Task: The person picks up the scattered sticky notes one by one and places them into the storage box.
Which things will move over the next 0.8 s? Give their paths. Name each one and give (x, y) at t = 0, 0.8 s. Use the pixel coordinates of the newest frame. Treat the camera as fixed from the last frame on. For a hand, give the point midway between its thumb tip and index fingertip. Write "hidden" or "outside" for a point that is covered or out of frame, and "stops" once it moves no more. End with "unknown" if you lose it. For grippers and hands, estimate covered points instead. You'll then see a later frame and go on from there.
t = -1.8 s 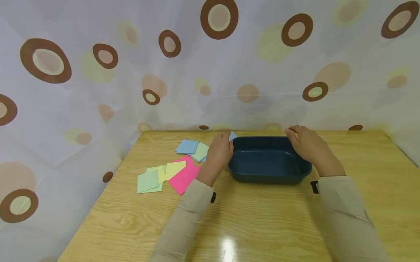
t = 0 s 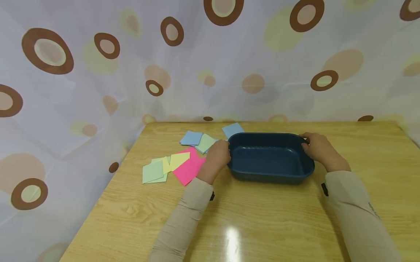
dark blue storage box: (270, 157) (265, 164)
left hand: (233, 147) (226, 156)
right hand: (302, 140) (295, 145)

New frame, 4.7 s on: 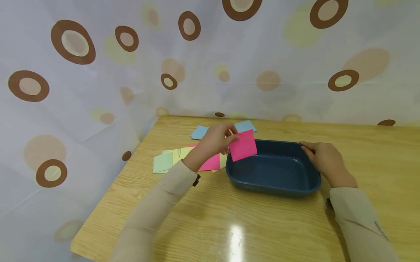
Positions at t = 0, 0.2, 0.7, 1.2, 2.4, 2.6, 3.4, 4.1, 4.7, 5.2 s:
pink sticky note: (242, 146) (256, 150) (273, 159) (286, 171) (291, 175) stops
left hand: (242, 139) (257, 141) (274, 149) (285, 156) (292, 161) (292, 161) (295, 161) (266, 137) (233, 121) (242, 125)

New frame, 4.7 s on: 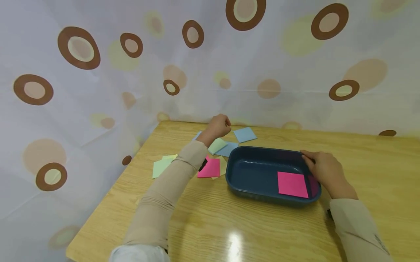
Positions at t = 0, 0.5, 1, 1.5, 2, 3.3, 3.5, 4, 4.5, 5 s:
blue sticky note: (245, 135) (245, 135) (247, 135) (247, 136) (246, 137) (247, 130) (253, 128) (268, 131) (285, 158) (291, 174)
left hand: (234, 127) (243, 131) (249, 133) (247, 141) (247, 140) (248, 126) (252, 124) (266, 127) (284, 149) (291, 164)

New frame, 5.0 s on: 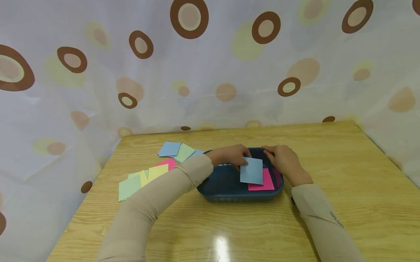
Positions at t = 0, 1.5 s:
blue sticky note: (251, 171) (261, 177)
left hand: (253, 161) (261, 172)

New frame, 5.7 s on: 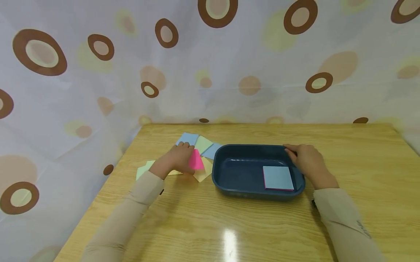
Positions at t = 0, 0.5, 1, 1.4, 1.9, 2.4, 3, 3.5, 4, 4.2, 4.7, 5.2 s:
pink sticky note: (195, 161) (235, 151) (267, 168) (276, 178) (279, 179) (280, 179) (279, 179) stops
left hand: (201, 159) (239, 150) (273, 167) (283, 178) (285, 178) (287, 178) (285, 179) (284, 175) (259, 152) (226, 139) (169, 144) (160, 168)

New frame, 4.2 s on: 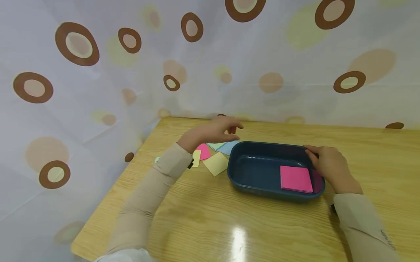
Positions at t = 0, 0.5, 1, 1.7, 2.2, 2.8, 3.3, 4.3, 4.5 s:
light green sticky note: (164, 166) (164, 166) (165, 164) (165, 164) (169, 162) (168, 164) (169, 163) (211, 143) (228, 143)
left hand: (245, 136) (188, 138) (177, 161) (177, 160) (176, 158) (179, 161) (181, 160) (220, 143) (236, 143)

